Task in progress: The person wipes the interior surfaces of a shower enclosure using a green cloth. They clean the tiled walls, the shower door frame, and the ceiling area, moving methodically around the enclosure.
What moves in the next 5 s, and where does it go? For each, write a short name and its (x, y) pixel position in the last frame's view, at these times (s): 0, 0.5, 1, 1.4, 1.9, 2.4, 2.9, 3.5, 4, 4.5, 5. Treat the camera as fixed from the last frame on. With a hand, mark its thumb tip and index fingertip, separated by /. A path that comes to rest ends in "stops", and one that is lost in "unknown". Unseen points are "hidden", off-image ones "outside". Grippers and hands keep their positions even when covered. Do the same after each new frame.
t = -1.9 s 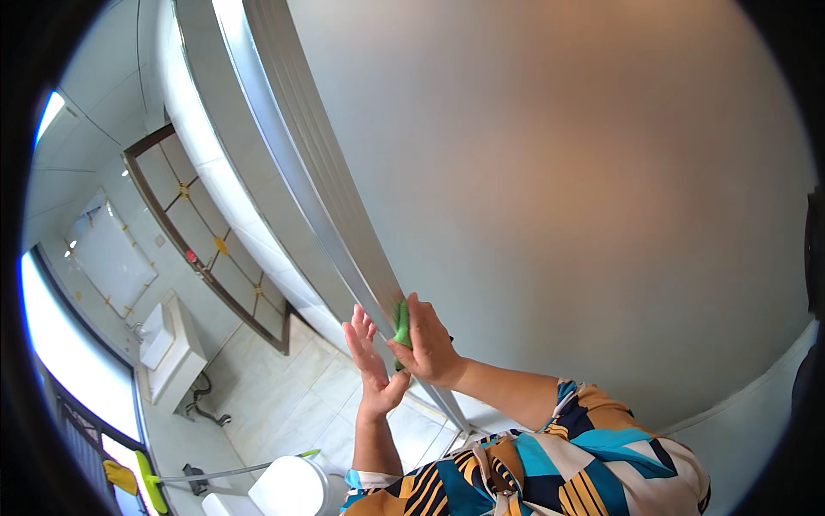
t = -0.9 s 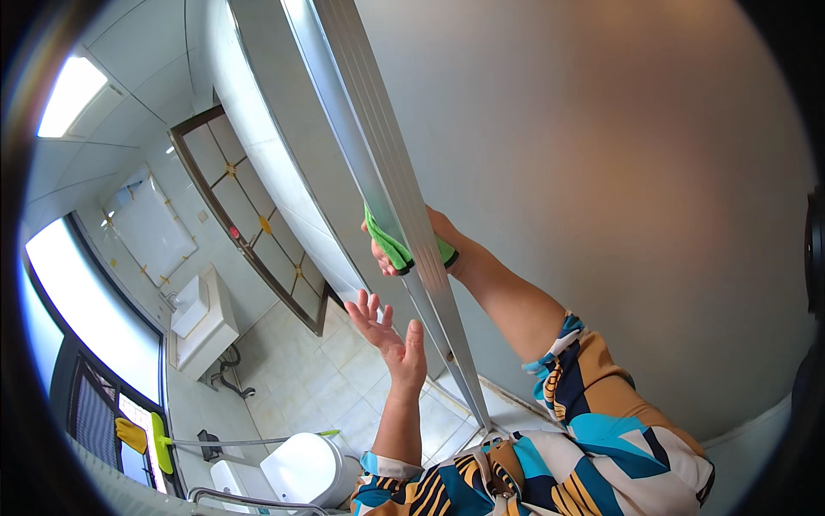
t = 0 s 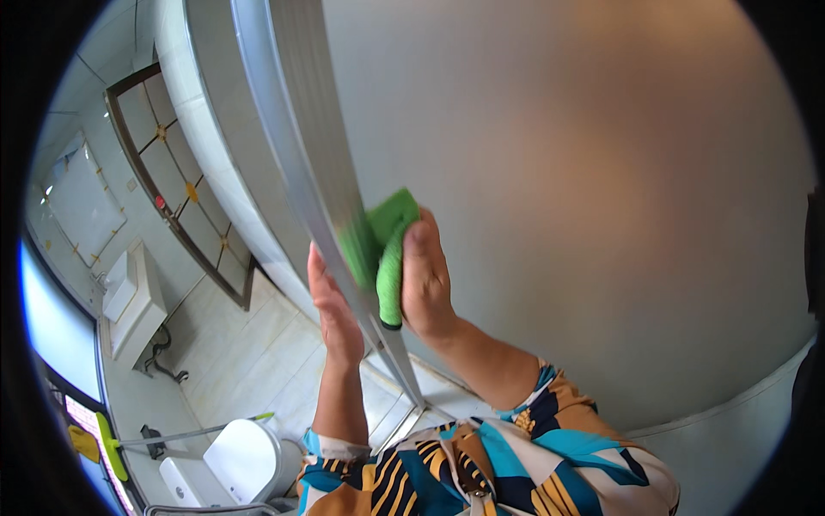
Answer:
green cloth with black trim: (391, 245) (400, 344) (427, 302) (356, 283) (378, 330) (433, 279) (413, 304) (453, 330) (448, 349) (397, 387) (367, 297)
left hand: (319, 305)/(313, 242) (314, 298)/(339, 250) (324, 294)/(339, 261) (291, 320)/(305, 287) (309, 321)/(320, 293) (339, 321)/(342, 287) (352, 319)/(360, 281) (331, 342)/(322, 306) (353, 366)/(345, 336) (372, 382)/(376, 363) (397, 301)/(348, 279)
right hand: (415, 236)/(389, 215) (383, 349)/(394, 313) (441, 290)/(429, 274) (363, 239)/(334, 264) (376, 318)/(370, 325) (469, 249)/(432, 250) (425, 271)/(404, 284) (484, 293)/(452, 298) (476, 310)/(437, 319) (418, 352)/(396, 360) (468, 338)/(455, 337)

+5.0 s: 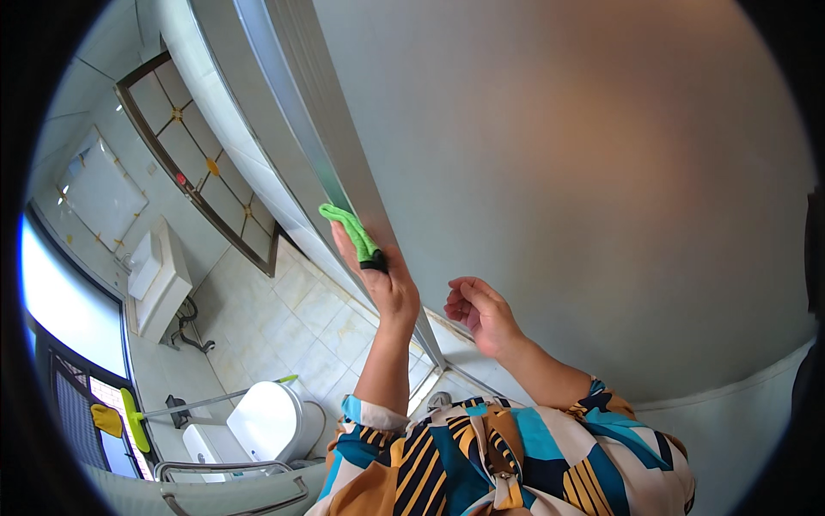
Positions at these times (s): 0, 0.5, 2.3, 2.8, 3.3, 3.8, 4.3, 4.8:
green cloth with black trim: (356, 237) (364, 289) (446, 311) (425, 316) (423, 305) (419, 323) (425, 326) (404, 295)
left hand: (386, 242)/(337, 221) (374, 298)/(361, 283) (388, 309)/(381, 291) (392, 295)/(399, 284) (392, 296)/(401, 279) (387, 306)/(383, 276) (416, 315)/(373, 282) (413, 318)/(401, 302)
right hand: (465, 285)/(452, 284) (480, 293)/(469, 293) (444, 316)/(448, 305) (424, 314)/(421, 312) (404, 322)/(427, 298) (409, 340)/(419, 325) (424, 328)/(422, 326) (407, 289)/(395, 297)

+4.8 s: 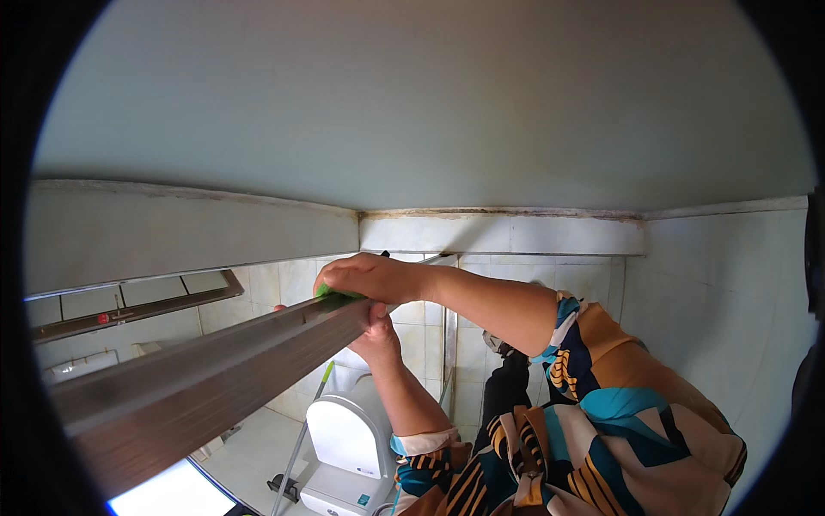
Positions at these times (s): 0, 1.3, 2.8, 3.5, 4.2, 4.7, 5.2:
green cloth with black trim: (333, 292) (409, 276) (433, 272) (412, 288) (446, 296) (391, 326) (349, 282)
left hand: (373, 310)/(345, 280) (376, 322)/(320, 307) (377, 316)/(336, 299) (382, 339)/(312, 306) (386, 346)/(352, 330) (383, 339)/(377, 322) (372, 284)/(351, 266)
right hand: (327, 285)/(323, 302) (415, 276)/(404, 274) (429, 279)/(428, 263) (410, 296)/(399, 265) (466, 285)/(440, 280) (433, 306)/(426, 292) (413, 296)/(389, 266)

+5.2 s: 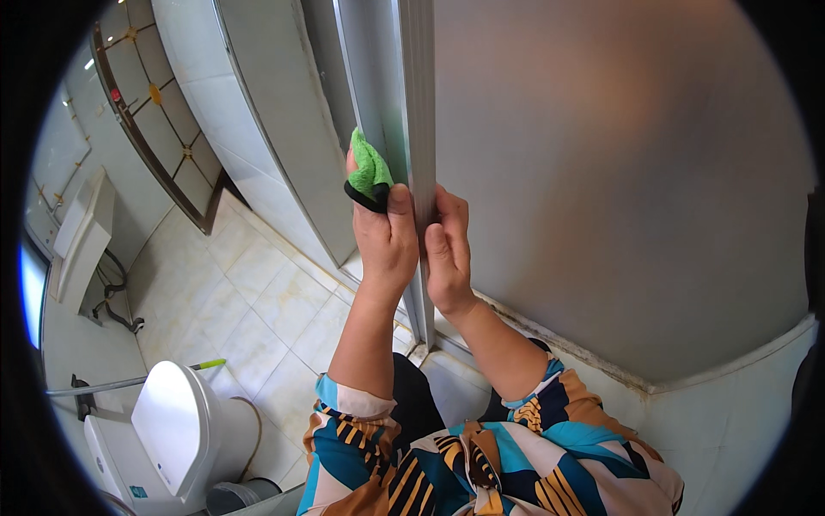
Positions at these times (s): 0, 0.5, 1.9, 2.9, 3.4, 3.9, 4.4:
green cloth with black trim: (369, 172) (405, 293) (388, 277) (644, 87) (621, 151) (594, 253) (601, 238)
left hand: (394, 188)/(384, 164) (418, 296)/(411, 278) (396, 300)/(395, 271) (421, 212)/(370, 167) (408, 209)/(364, 169) (401, 209)/(361, 179) (407, 209)/(353, 167)
right hand: (435, 227)/(428, 183) (438, 226)/(435, 181) (448, 242)/(461, 200) (626, 126)/(632, 80) (608, 193)/(606, 162) (604, 265)/(592, 246) (605, 250)/(597, 227)

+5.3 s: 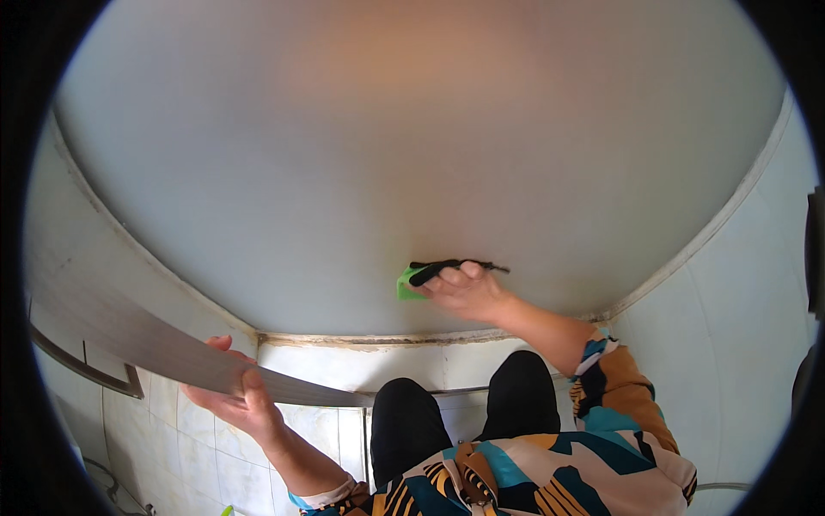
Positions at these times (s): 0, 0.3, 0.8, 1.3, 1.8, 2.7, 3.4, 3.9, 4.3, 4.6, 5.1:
green cloth with black trim: (420, 277) (418, 92) (330, 228) (320, 263) (330, 216) (384, 263) (403, 300) (500, 247) (623, 210) (524, 235) (565, 236)
left hand: (247, 366)/(191, 348) (250, 360)/(183, 350) (370, 375)/(366, 363) (381, 308)/(337, 297) (364, 334)/(342, 329) (369, 339)/(364, 336) (371, 329)/(346, 315) (442, 238)/(447, 211) (479, 229)/(480, 185) (479, 238)/(477, 191) (481, 228)/(489, 196)
right hand: (426, 281)/(409, 266) (420, 164)/(383, 128) (354, 245)/(326, 241) (348, 289)/(316, 282) (354, 254)/(311, 248) (391, 292)/(361, 279) (409, 324)/(394, 312) (473, 264)/(480, 243) (569, 219)/(606, 197) (491, 256)/(505, 229) (523, 252)/(550, 228)

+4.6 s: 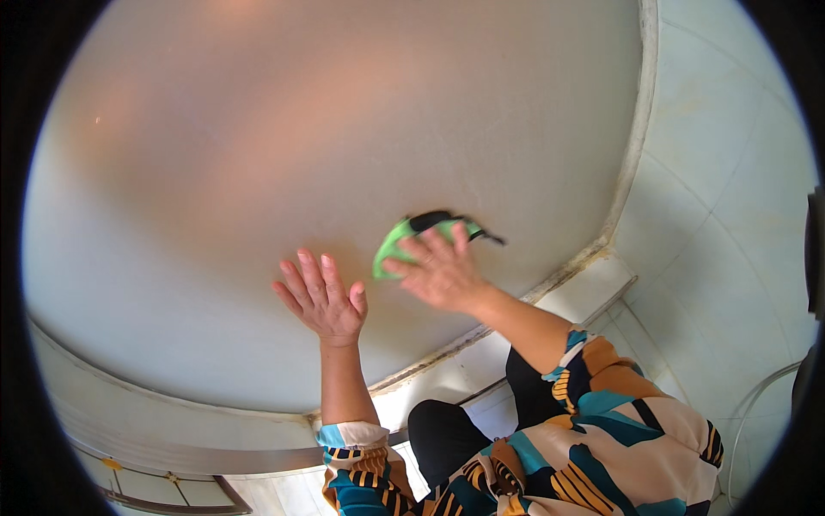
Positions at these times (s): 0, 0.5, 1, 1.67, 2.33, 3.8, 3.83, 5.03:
green cloth with black trim: (418, 243) (466, 214) (489, 179) (599, 89) (621, 58) (527, 130) (553, 126) (596, 157)
left hand: (357, 282)/(321, 250) (361, 268)/(341, 243) (401, 247)/(388, 214) (397, 249)/(380, 216) (396, 249)/(381, 216) (403, 255)/(383, 221) (405, 257)/(384, 221) (409, 260)/(382, 223)
right hand: (403, 277)/(385, 254) (437, 253)/(436, 221) (452, 233)/(468, 177) (563, 104)/(579, 74) (580, 60)/(599, 32) (491, 171)/(516, 128) (520, 149)/(553, 113) (585, 148)/(607, 134)

